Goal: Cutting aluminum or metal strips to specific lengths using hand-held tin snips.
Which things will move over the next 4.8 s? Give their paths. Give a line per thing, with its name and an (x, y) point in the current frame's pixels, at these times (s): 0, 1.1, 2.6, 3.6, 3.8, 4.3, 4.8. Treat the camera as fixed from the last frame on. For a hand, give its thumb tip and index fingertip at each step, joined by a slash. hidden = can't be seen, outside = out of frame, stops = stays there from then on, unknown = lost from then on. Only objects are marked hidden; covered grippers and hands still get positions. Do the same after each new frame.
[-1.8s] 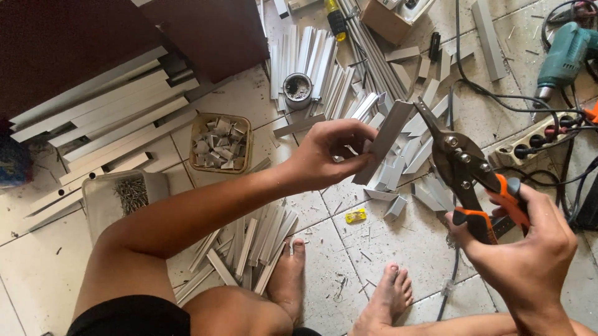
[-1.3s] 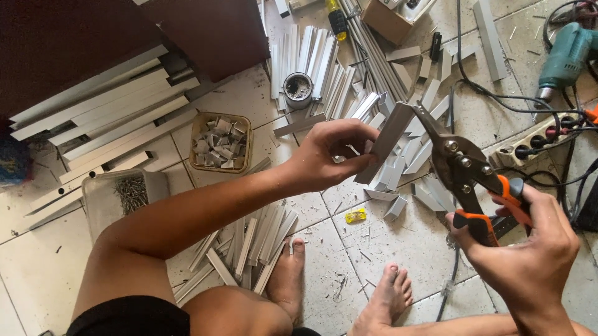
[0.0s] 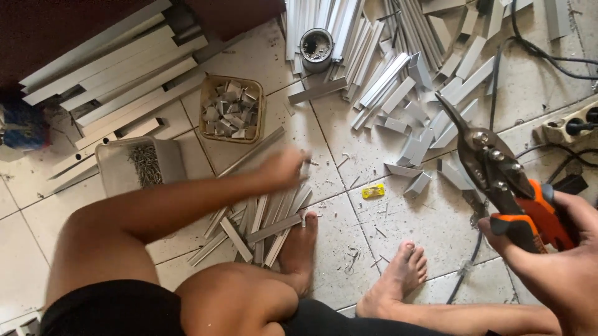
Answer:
orange and black tin snips: (497, 175) (465, 160) (483, 153) (557, 134) (571, 126) (592, 123) outside
short aluminum strip: (317, 91) (369, 129) (346, 112) hidden hidden hidden hidden
short aluminum strip: hidden hidden hidden hidden hidden (394, 74) (520, 28)
left hand: (305, 176)/(307, 168) (372, 143)/(373, 133) (353, 124)/(352, 107) (385, 70)/(387, 69) (389, 72)/(388, 66) (399, 70)/(394, 68) (526, 31)/(526, 18)
right hand: (485, 220)/(527, 192) (478, 208)/(532, 168) (484, 200)/(523, 175) (528, 181)/(597, 158) (538, 174)/outside (541, 210)/outside outside

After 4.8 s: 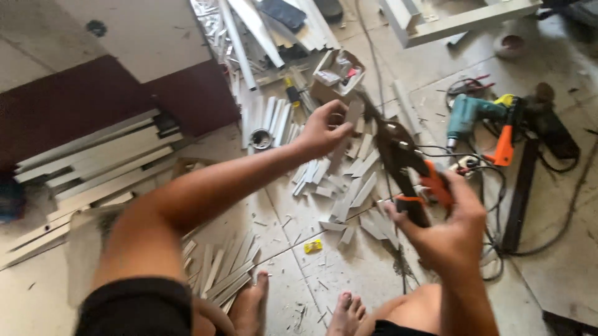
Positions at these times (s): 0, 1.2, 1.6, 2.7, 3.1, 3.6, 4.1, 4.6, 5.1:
orange and black tin snips: (402, 159) (376, 166) (376, 173) (364, 168) (361, 168) (358, 169) (357, 169) (352, 170) (351, 170)
short aluminum strip: (349, 126) (298, 164) (311, 181) (307, 170) (307, 173) (308, 176) stops
left hand: (352, 127)/(351, 122) (309, 163)/(316, 157) (323, 168)/(328, 161) (319, 158)/(327, 142) (320, 163)/(325, 136) (321, 167)/(324, 138) (320, 168)/(324, 137) (318, 169)/(320, 138) (319, 170)/(323, 145)
right hand: (387, 205)/(425, 164) (371, 214)/(411, 173) (374, 218)/(410, 180) (365, 218)/(401, 175) (363, 218)/(394, 173) (359, 221)/(392, 176) (357, 222)/(385, 173) stops

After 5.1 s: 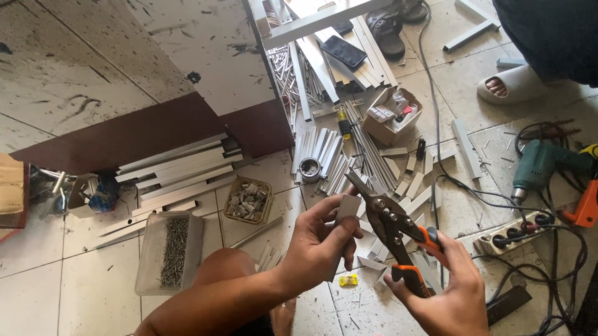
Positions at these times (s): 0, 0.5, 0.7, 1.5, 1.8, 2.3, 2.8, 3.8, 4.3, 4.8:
orange and black tin snips: (390, 221) (398, 218) (401, 221) (401, 231) (404, 233) (406, 234) (375, 236) (366, 240) (363, 239) (378, 233)
short aluminum strip: (343, 229) (337, 213) (334, 214) (324, 211) (328, 209) (330, 201) (264, 188) (270, 185) stops
left hand: (354, 222)/(361, 197) (347, 211)/(355, 185) (344, 212)/(350, 182) (336, 216)/(342, 183) (338, 213)/(341, 181) (337, 208)/(345, 178) (244, 164)/(259, 157) (243, 153)/(253, 155) stops
right hand: (389, 276)/(423, 232) (393, 269)/(436, 229) (398, 269)/(444, 230) (397, 271)/(434, 234) (399, 275)/(431, 236) (398, 269)/(425, 252) (384, 272)/(404, 245) (378, 270)/(412, 236) (373, 269)/(402, 234) (381, 264)/(400, 241)

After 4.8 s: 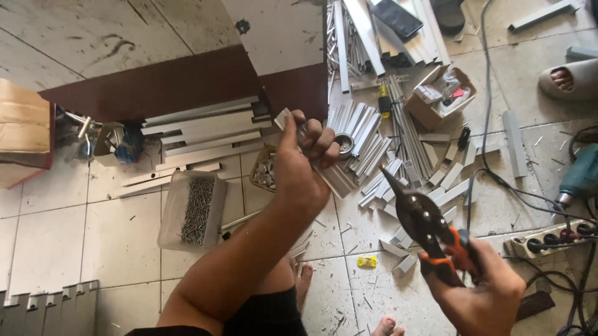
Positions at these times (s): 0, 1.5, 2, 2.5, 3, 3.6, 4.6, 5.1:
orange and black tin snips: (425, 224) (544, 309) (536, 246) (501, 230) (482, 258) (466, 261) hidden hidden
short aluminum strip: (315, 154) (298, 258) hidden hidden hidden hidden hidden hidden
short aluminum strip: hidden hidden (394, 171) (393, 178) (399, 218) (383, 229) (335, 203) (308, 227)
left hand: (289, 116)/(303, 120) (303, 247)/(302, 247) (394, 181)/(387, 175) (400, 181)/(400, 174) (398, 228)/(414, 199) (384, 239)/(398, 211) (337, 204)/(339, 188) (306, 231)/(318, 221)
right hand: (425, 257)/(450, 237) (465, 326)/(495, 313) (463, 288)/(476, 258) (453, 269)/(467, 244) (485, 303)/(546, 281) (474, 302)/(527, 276) unknown

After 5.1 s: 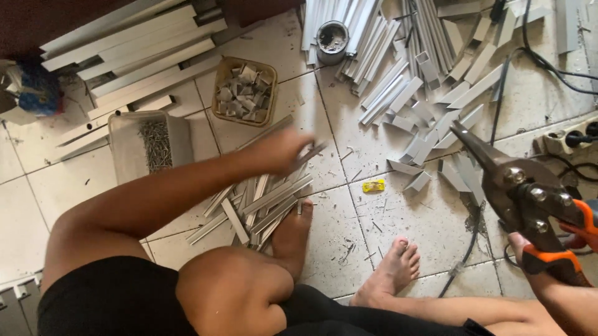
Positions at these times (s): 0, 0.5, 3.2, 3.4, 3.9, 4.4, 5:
orange and black tin snips: hidden (509, 195) (586, 179) (534, 173) (514, 172) (493, 191) (507, 194)
short aluminum strip: hidden hidden (387, 45) (380, 42) (331, 170) (348, 144) (288, 188)
left hand: (299, 166)/(311, 151) (342, 144)/(341, 138) (406, 115)/(408, 83) (402, 111)/(405, 77) (310, 185)/(330, 173) (341, 163)/(349, 156) (268, 201)/(266, 201)

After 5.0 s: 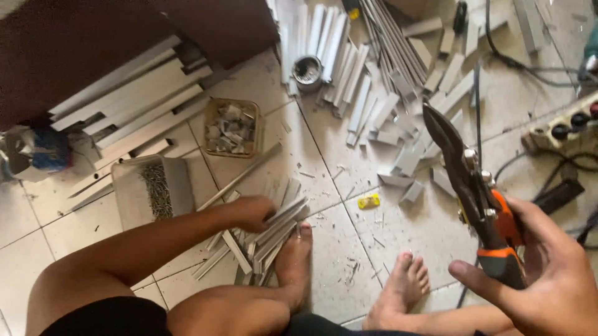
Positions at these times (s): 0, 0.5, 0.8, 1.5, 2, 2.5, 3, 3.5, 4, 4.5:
orange and black tin snips: (477, 191) (467, 190) (467, 184) (477, 149) (474, 160) (454, 163) (458, 166) (460, 176) (510, 158) (485, 156)
short aluminum strip: hidden hidden hidden (362, 110) (362, 133) (350, 146) (350, 151) (355, 152) (300, 201) hidden
left hand: (265, 225)/(263, 225) (266, 239)/(274, 229) (305, 205)/(300, 196) (351, 116)/(354, 116) (363, 162)/(361, 124) (349, 180)/(348, 144) (349, 182)/(349, 150) (352, 182)/(349, 150) (292, 211)/(298, 206) (344, 151)/(347, 149)
right hand: (453, 266)/(479, 200) (446, 267)/(478, 196) (447, 259)/(476, 190) (455, 222)/(488, 167) (466, 218)/(528, 165) (465, 206)/(526, 160) (468, 202)/(526, 165) (462, 213)/(511, 175) (493, 206)/(547, 176) (472, 202)/(514, 174)

